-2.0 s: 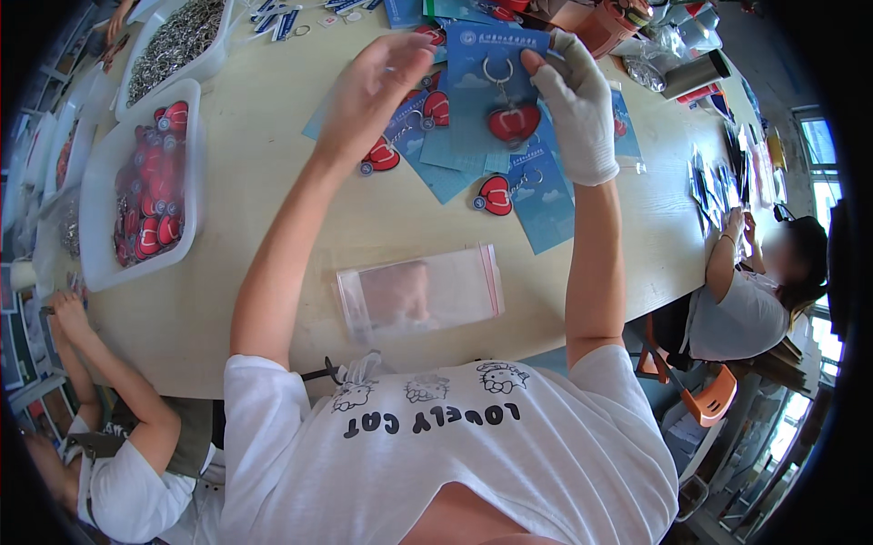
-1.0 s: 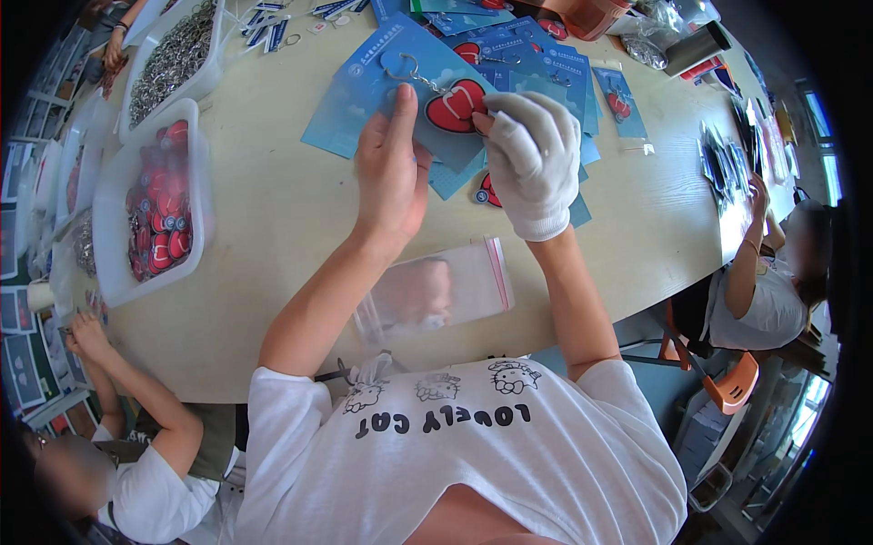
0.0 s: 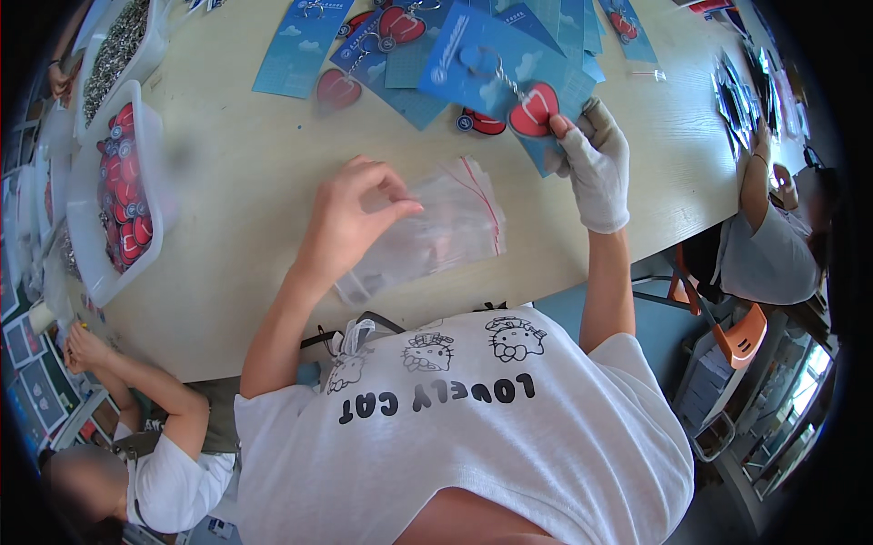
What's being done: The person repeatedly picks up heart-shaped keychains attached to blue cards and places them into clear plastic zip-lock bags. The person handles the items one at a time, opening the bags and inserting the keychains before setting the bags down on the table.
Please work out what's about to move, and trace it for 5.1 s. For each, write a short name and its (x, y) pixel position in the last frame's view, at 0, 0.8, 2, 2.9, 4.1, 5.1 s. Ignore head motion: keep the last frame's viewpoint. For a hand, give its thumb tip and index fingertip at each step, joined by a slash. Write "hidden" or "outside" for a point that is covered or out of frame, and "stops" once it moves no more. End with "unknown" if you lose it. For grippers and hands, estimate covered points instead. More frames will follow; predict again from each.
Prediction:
blue card with red heart keychain: (505, 79) (512, 88) (453, 165) (420, 210) (630, 20) (630, 20)
clear zip-lock bag: (416, 218) (405, 190) (439, 173) (425, 207) (633, 26) (633, 26)
blue card with red heart keychain: (416, 41) (416, 41) (416, 41) (416, 41) (432, 9) (534, 90)
left hand: (409, 208)/(398, 196) (398, 186)/(391, 184) (443, 175)/(438, 161) (474, 184)/(475, 140) outside (406, 193)/(386, 168)
right hand: (559, 118)/(554, 104) (567, 116)/(562, 95) (503, 156)/(490, 126) (525, 176)/(507, 146) (480, 73)/(523, 28) (571, 131)/(572, 114)

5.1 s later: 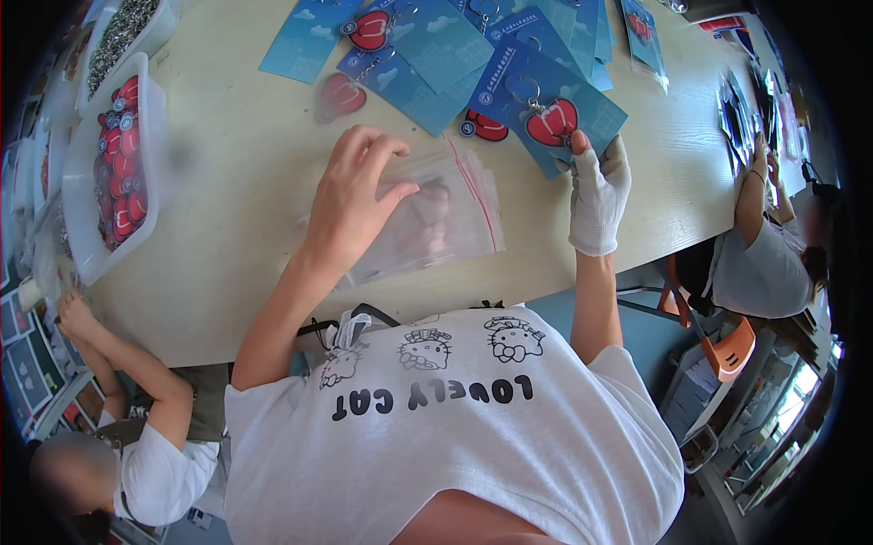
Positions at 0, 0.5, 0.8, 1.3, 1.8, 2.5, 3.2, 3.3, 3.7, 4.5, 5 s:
blue card with red heart keychain: (546, 93) (540, 110) (527, 129) (486, 159) (477, 182) (423, 209) outside outside outside (417, 5) outside
clear zip-lock bag: (409, 204) (409, 190) (413, 178) (424, 184) (436, 203) (422, 207) outside outside outside outside outside
left hand: (411, 185)/(393, 158) (405, 170)/(388, 154) (411, 168)/(392, 144) (441, 179)/(432, 156) (449, 213)/(445, 182) (457, 196)/(451, 142) outside unknown
right hand: (579, 136)/(580, 119) (580, 138)/(573, 123) (573, 144)/(564, 128) (538, 161)/(525, 121) (515, 175)/(493, 136) (508, 180)/(499, 163) (492, 52)/(482, 66) (492, 46)/(482, 60) (441, 52)/(435, 59) (508, 54)/(495, 43) (567, 40)/(563, 41)

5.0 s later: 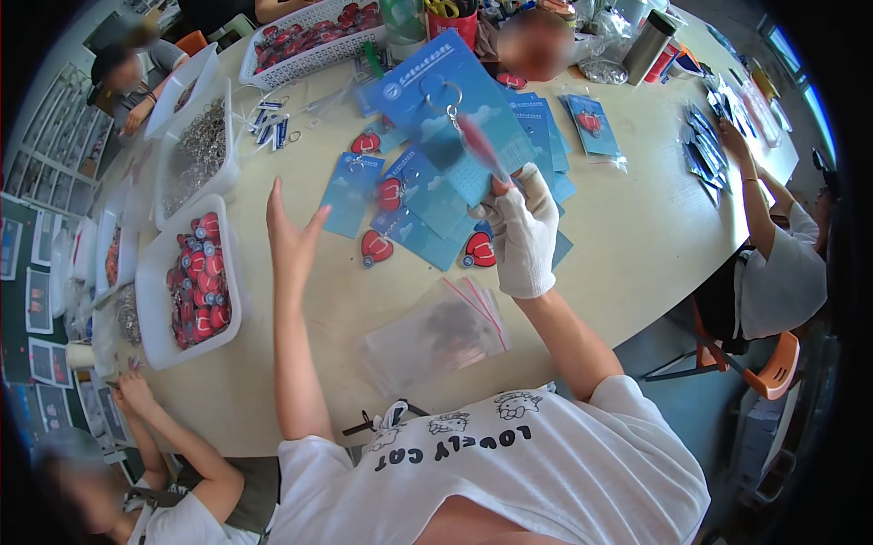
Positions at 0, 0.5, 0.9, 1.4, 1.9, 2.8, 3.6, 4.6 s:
blue card with red heart keychain: (450, 116) (348, 134) (329, 132) (321, 143) (312, 146) (322, 145) (475, 202) (405, 245)
left hand: (319, 199)/(283, 175) (304, 138)/(332, 102) (300, 142)/(325, 105) (273, 143)/(301, 105) (269, 148)/(288, 107) (248, 141)/(284, 100) (416, 292)/(378, 251) (338, 257)/(297, 246)
right hand: (504, 181)/(505, 181) (415, 231)/(470, 141) (389, 209)/(395, 157) (439, 181)/(445, 220) (434, 167)/(404, 187) (434, 195)/(435, 212) (529, 231)/(523, 223) (465, 259)/(461, 251)

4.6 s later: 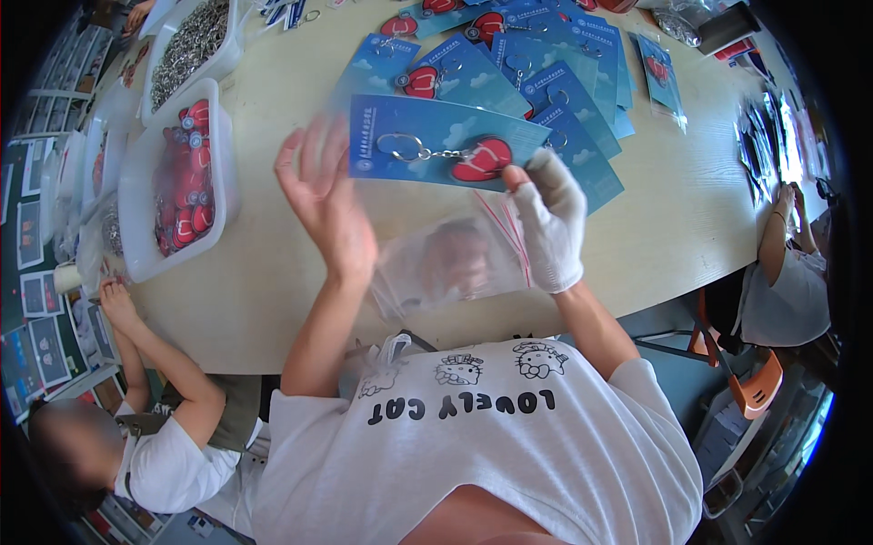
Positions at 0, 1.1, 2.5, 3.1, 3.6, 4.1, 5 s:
blue card with red heart keychain: (447, 142) (575, 94) (472, 231) (599, 131) (656, 71) stops
clear zip-lock bag: (450, 259) (462, 170) (466, 232) (604, 133) (661, 82) stops
blue card with red heart keychain: (471, 78) (471, 78) (471, 78) (471, 78) (480, 71) (519, 57) (515, 91)
left hand: (354, 147)/(302, 131) (459, 183)/(452, 192) (496, 213)/(497, 201) (462, 86)/(461, 68) (443, 33)/(431, 31) (480, 4)/outside (422, 33)/(411, 39)
right hand: (512, 175)/(508, 164) (647, 132)/(633, 104) (556, 200)/(551, 190) (661, 172)/(656, 154) (584, 128)/(594, 100) (481, 121)/(519, 78) (514, 140)/(542, 118)

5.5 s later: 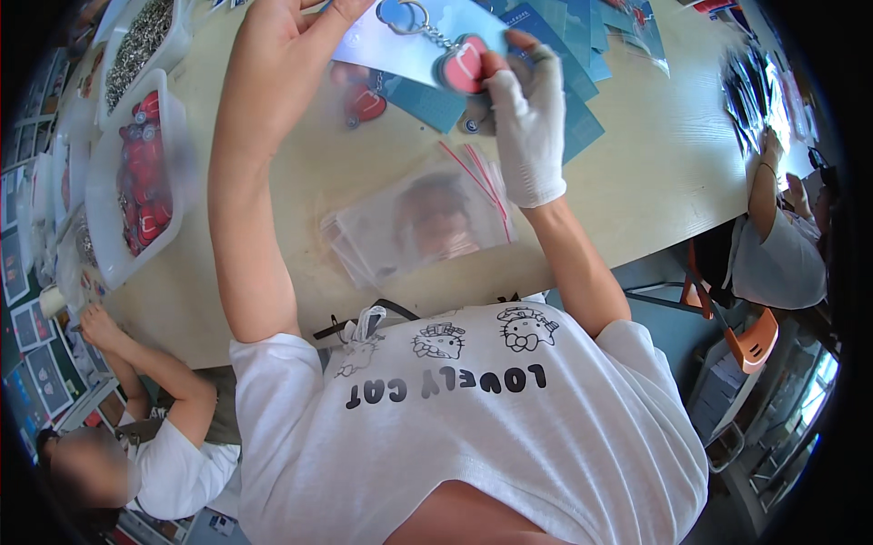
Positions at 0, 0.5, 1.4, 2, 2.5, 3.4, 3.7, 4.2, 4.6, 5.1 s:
blue card with red heart keychain: (426, 35) (511, 52) (512, 92) (498, 141) (458, 152) (438, 196) (638, 33) (619, 27) stops
clear zip-lock bag: hidden (424, 216) (410, 193) (416, 187) (430, 169) (449, 191) (639, 34) (622, 32) stops
blue card with red heart keychain: (423, 98) (423, 98) (423, 98) (423, 98) (423, 98) (423, 98) (423, 98) (423, 98) (437, 97) outside
left hand: outside (421, 194)/(403, 168) (390, 176)/(389, 164) (419, 157)/(413, 153) (437, 182)/(426, 152) (480, 185)/(467, 139) (375, 43)/(359, 27) (396, 51)/(376, 42) (416, 63)/(396, 72) outside
right hand: (491, 73)/(509, 47) (571, 87)/(571, 79) (572, 110)/(572, 98) (566, 133)/(555, 103) (526, 144)/(513, 118) (523, 160)/(511, 143) (674, 88)/(671, 81) (483, 125)/(499, 77) (470, 133)/(495, 79) (469, 114)/(497, 58)

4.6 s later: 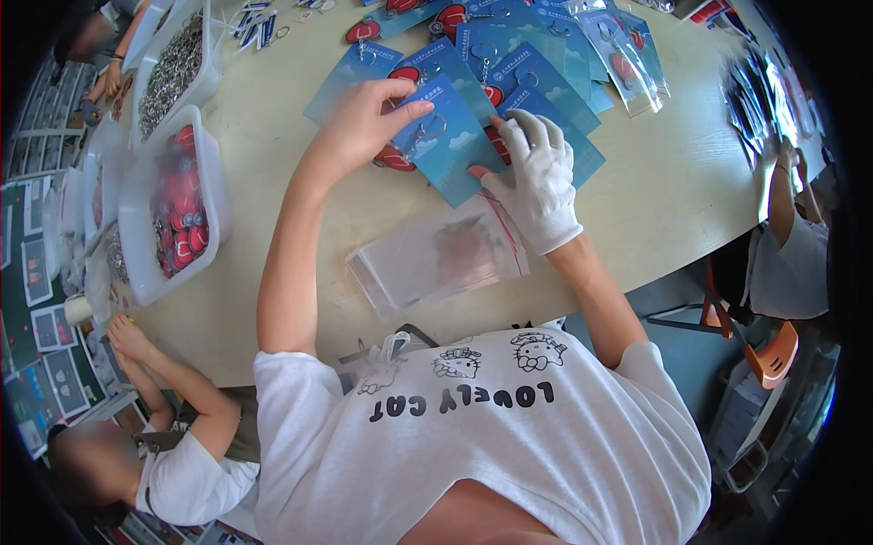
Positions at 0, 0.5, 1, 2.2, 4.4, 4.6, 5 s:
blue card with red heart keychain: (447, 143) (484, 46) (458, 59) (435, 82) (535, 166) (467, 204) (442, 222)
clear zip-lock bag: (436, 256) (436, 256) (436, 256) (436, 256) (446, 214) (452, 214) (447, 220)
left hand: (430, 108)/(413, 117) (442, 21)/(412, 24) (398, 14)/(398, 40) (373, 44)/(386, 70) (462, 201)/(448, 197) (472, 198)/(461, 191) (473, 198)/(462, 188)
right hand: (483, 171)/(503, 120) (478, 156)/(502, 101) (460, 167)/(553, 84) (492, 120)/(483, 99) (594, 144)/(577, 120) (532, 176)/(517, 145) (524, 202)/(513, 195)

